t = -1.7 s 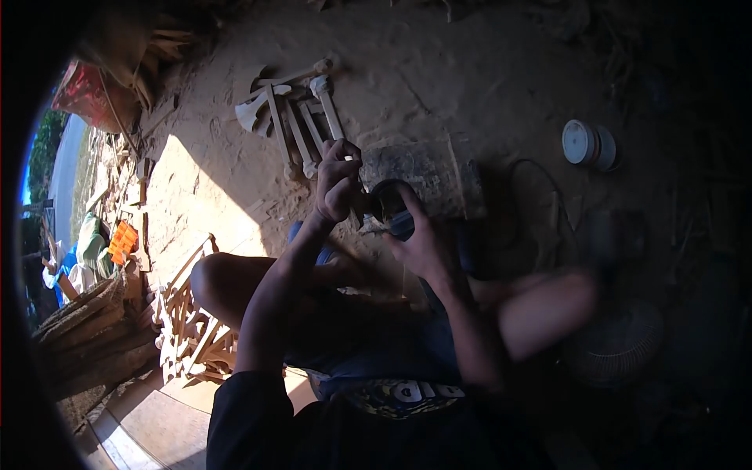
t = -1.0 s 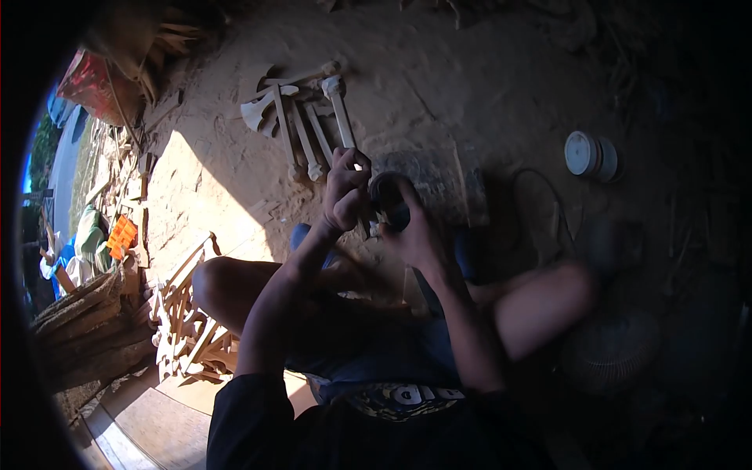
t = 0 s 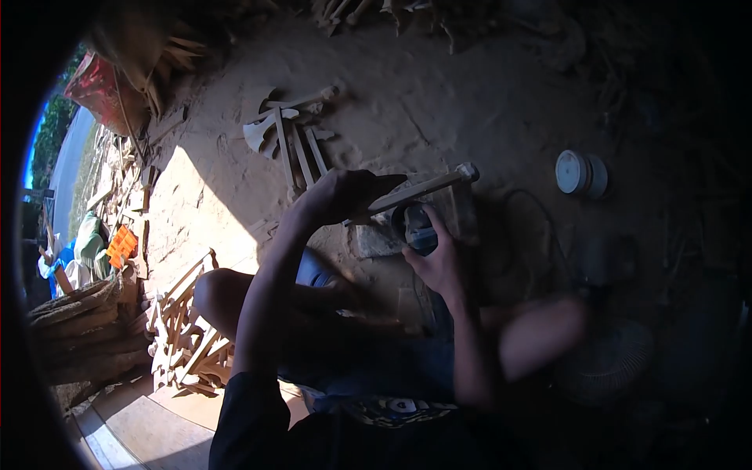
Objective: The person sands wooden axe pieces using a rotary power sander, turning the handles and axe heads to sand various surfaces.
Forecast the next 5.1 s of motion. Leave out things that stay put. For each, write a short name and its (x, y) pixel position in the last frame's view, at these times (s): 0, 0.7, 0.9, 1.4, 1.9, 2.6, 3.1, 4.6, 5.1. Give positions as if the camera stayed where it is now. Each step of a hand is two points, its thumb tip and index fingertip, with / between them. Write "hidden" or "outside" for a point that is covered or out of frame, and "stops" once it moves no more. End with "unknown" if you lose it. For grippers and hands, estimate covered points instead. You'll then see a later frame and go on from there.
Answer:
wooden axe: (397, 197) (398, 192) (403, 192) (396, 199) (395, 194) (384, 188) (355, 191) (358, 199) (357, 209)
rotary power sander (angle grinder): (424, 243) (399, 233) (402, 232) (458, 205) (423, 226) (457, 218) (400, 248) (432, 263) (433, 241)
left hand: (365, 198)/(379, 190) (374, 204)/(397, 185) (373, 205)/(396, 188) (371, 208)/(385, 197) (377, 202)/(400, 177) (313, 149)/(330, 170) (314, 138)/(317, 159) (321, 138)/(324, 161) (269, 208)/(279, 210)
right hand: (407, 251)/(428, 204) (385, 239)/(395, 194) (389, 243)/(400, 199) (442, 205)/(466, 174) (409, 235)/(428, 194) (439, 218)/(463, 182) (391, 258)/(397, 215) (425, 269)/(428, 231) (416, 244)/(445, 209)

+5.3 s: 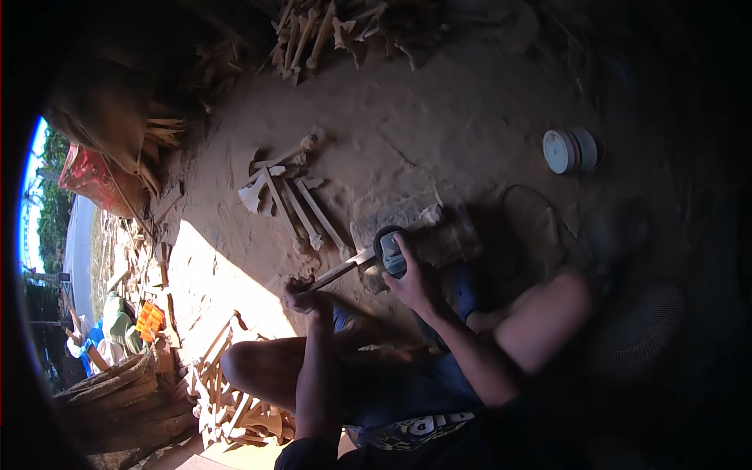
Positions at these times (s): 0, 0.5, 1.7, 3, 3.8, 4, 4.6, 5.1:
wooden axe: (354, 262) (362, 259) (359, 260) (367, 243) (336, 194) (315, 199) (301, 208) (317, 240)
rotary power sander (angle grinder): (396, 264) (411, 244) (416, 250) (523, 256) (481, 286) (480, 288) (474, 283) (437, 271)
left hand: (286, 281)/(295, 284) (287, 278)/(296, 279) (287, 274)/(294, 272) (342, 249)/(348, 251) (367, 212)/(362, 208) (332, 198)/(328, 205) (320, 207)/(323, 215) (310, 234)/(319, 242)
right hand: (386, 278)/(398, 237) (401, 257)/(419, 221) (409, 259)/(430, 225) (534, 219)/(555, 194) (487, 255)/(503, 242) (487, 255)/(503, 243) (473, 260)/(504, 238) (418, 274)/(442, 241)

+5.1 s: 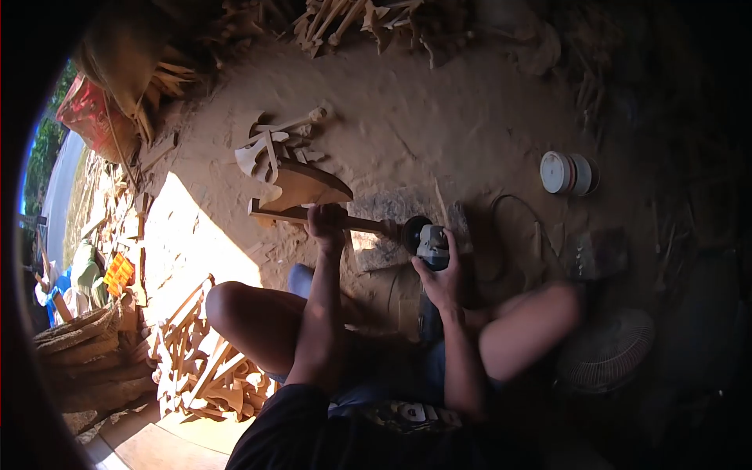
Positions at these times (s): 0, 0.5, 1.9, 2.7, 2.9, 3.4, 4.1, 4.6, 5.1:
wooden axe: (317, 209) (319, 203) (322, 196) (334, 180) (360, 168) (406, 211) (447, 211) stops
rotary power sander (angle grinder): (434, 258) (418, 251) (417, 252) (508, 246) (547, 232) (521, 262) (496, 273) (478, 277) (475, 273)
left hand: (312, 201)/(319, 211) (330, 194)/(332, 206) (331, 185)/(334, 198) (354, 190)/(352, 201) (361, 204)/(353, 199) (401, 231)/(396, 227) (428, 235)/(437, 211) (428, 234)/(437, 213) (427, 229)/(437, 207)
right hand: (415, 259)/(442, 230) (401, 253)/(428, 225) (399, 256)/(426, 225) (511, 217)/(539, 188) (582, 197)/(550, 189) (527, 241)/(541, 224) (480, 268)/(517, 258) (464, 276)/(494, 260) (461, 274)/(490, 256)

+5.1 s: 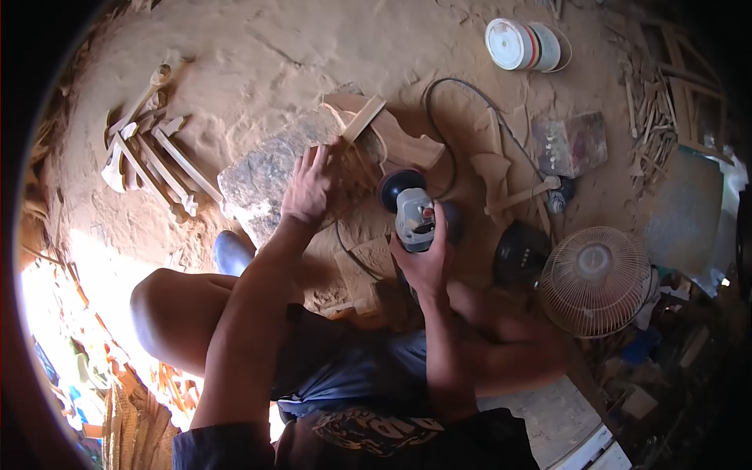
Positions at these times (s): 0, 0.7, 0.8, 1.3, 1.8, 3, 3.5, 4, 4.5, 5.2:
rotary power sander (angle grinder): (415, 230) (419, 231) (427, 226) (463, 190) (445, 200) (424, 204) (430, 203) (419, 189) (423, 178) (423, 151)
right hand: (396, 235)/(434, 200) (399, 234)/(437, 200) (407, 229)/(447, 197) (444, 189)/(484, 163) (423, 207)/(465, 172) (412, 215)/(436, 164) (419, 216)/(443, 167) (410, 200)/(433, 150) (411, 188)/(442, 140) (407, 161)/(448, 120)

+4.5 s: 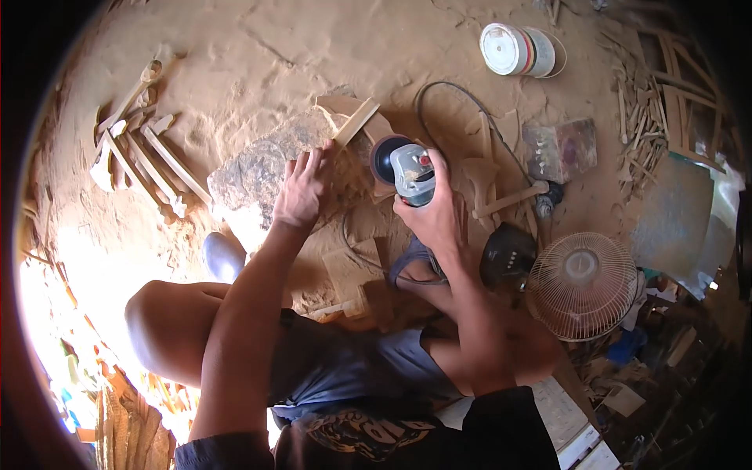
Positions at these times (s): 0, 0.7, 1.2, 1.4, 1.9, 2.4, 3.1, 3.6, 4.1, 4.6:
wooden axe: (347, 135) (348, 124) (349, 126) (350, 127) (315, 225) stops
rotary power sander (angle grinder): (415, 184) (415, 157) (468, 175) (486, 222) (473, 248) (331, 220) (317, 214) (316, 211) (303, 203) (376, 174)
left hand: (324, 175)/(328, 139) (328, 165)/(331, 129) (329, 166)/(333, 134) (336, 166)/(329, 139) (339, 237)/(332, 235) (336, 234)/(329, 233) stops
right hand: (402, 194)/(435, 147) (399, 168)/(441, 127) (451, 171)/(498, 155) (479, 206)/(529, 193) (443, 243)/(513, 189) (316, 236)/(324, 171) (305, 230)/(310, 168) (301, 226)/(310, 162) (291, 219)/(296, 157) (353, 175)/(381, 120)

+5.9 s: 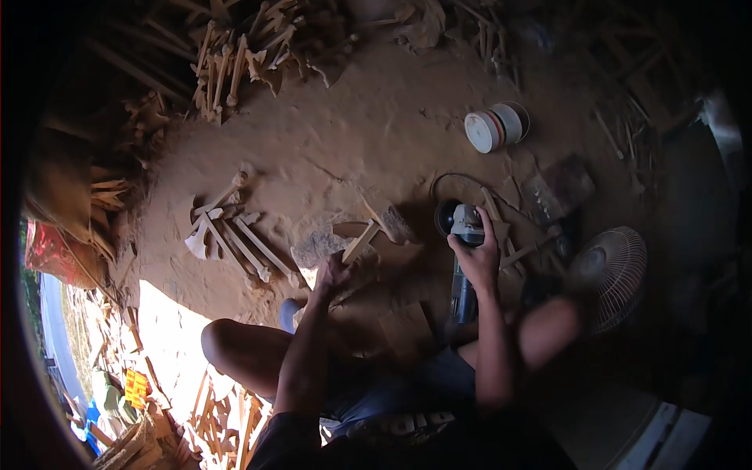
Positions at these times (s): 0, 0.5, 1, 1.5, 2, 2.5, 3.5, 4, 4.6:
wooden axe: (355, 250) (359, 266) (346, 258) stops
rotary power sander (angle grinder): (466, 244) (454, 260) (444, 254) (428, 257) (426, 256) (430, 250) (407, 255) (409, 257) (404, 262)
right hand: (452, 238)/(476, 208) (438, 252)/(457, 220) (429, 249)/(448, 217) (413, 253)/(428, 222) (414, 251)/(426, 218) (417, 246)/(435, 213) (389, 250)/(407, 218) (393, 256)/(408, 222) (388, 262)/(404, 228)

